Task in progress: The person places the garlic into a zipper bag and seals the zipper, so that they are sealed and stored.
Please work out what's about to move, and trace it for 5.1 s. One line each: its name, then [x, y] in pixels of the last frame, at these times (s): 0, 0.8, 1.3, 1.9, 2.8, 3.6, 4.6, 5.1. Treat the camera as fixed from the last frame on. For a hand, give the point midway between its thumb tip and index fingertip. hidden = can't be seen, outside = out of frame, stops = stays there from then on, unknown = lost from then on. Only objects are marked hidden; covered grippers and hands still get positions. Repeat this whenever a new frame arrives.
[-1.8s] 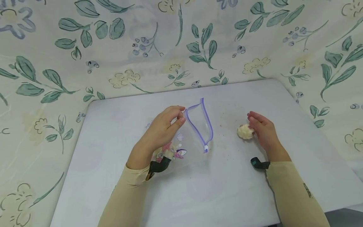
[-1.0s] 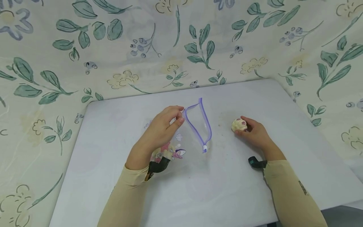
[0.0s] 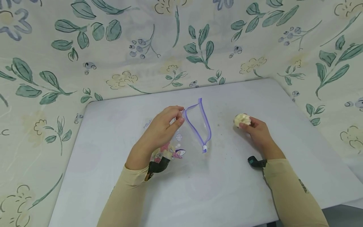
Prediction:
white garlic bulb: [242, 120] [242, 118] [241, 117] [237, 116] [230, 114] [223, 114] [216, 114] [213, 113]
right hand: [231, 120] [231, 119] [229, 117] [225, 117] [217, 115] [210, 114] [203, 115] [201, 114]

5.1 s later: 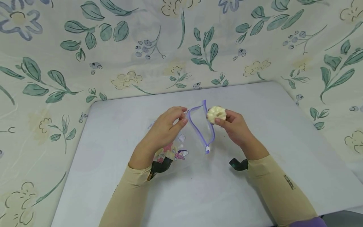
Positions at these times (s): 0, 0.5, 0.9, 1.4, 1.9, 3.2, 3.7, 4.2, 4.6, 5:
white garlic bulb: [216, 115] [214, 115] [212, 116] [208, 120] hidden [192, 167] [194, 156] [198, 147] [195, 141] [188, 140]
clear printed bag with purple zipper: [185, 139] [185, 138] [185, 138] [186, 139] [186, 139] [196, 146] [193, 141] [201, 132] [199, 125] [196, 123]
right hand: [205, 116] [202, 116] [201, 116] [197, 117] [201, 114] [209, 116] [219, 94] [227, 88] [234, 84] [231, 59]

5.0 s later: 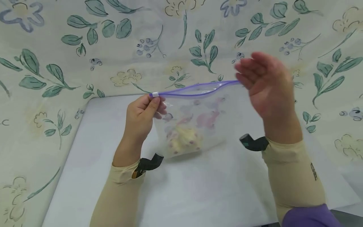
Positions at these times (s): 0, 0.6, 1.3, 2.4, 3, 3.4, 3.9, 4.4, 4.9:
white garlic bulb: [188, 138] [185, 140] [182, 138] [176, 138] [173, 137] [171, 134] [173, 132] [178, 133] [178, 134]
clear printed bag with purple zipper: [196, 122] [192, 123] [194, 124] [188, 121] [184, 121] [182, 119] [182, 117] stops
left hand: [154, 100] [154, 101] [149, 95] [142, 94] [136, 92] [133, 91] [133, 91] [129, 89] [127, 87]
right hand: [234, 60] [135, 100] [139, 96] [141, 93] [154, 92] [161, 91] [169, 90] [181, 85] [190, 83]

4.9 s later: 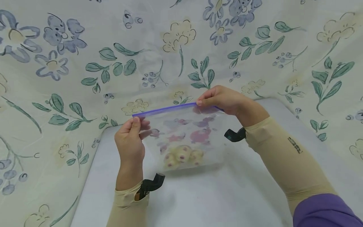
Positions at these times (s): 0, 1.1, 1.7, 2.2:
white garlic bulb: [183, 155] [183, 153] [174, 152] hidden
clear printed bag with purple zipper: [184, 137] [182, 135] [176, 136] hidden
right hand: [189, 106] [206, 101] [199, 102] unknown

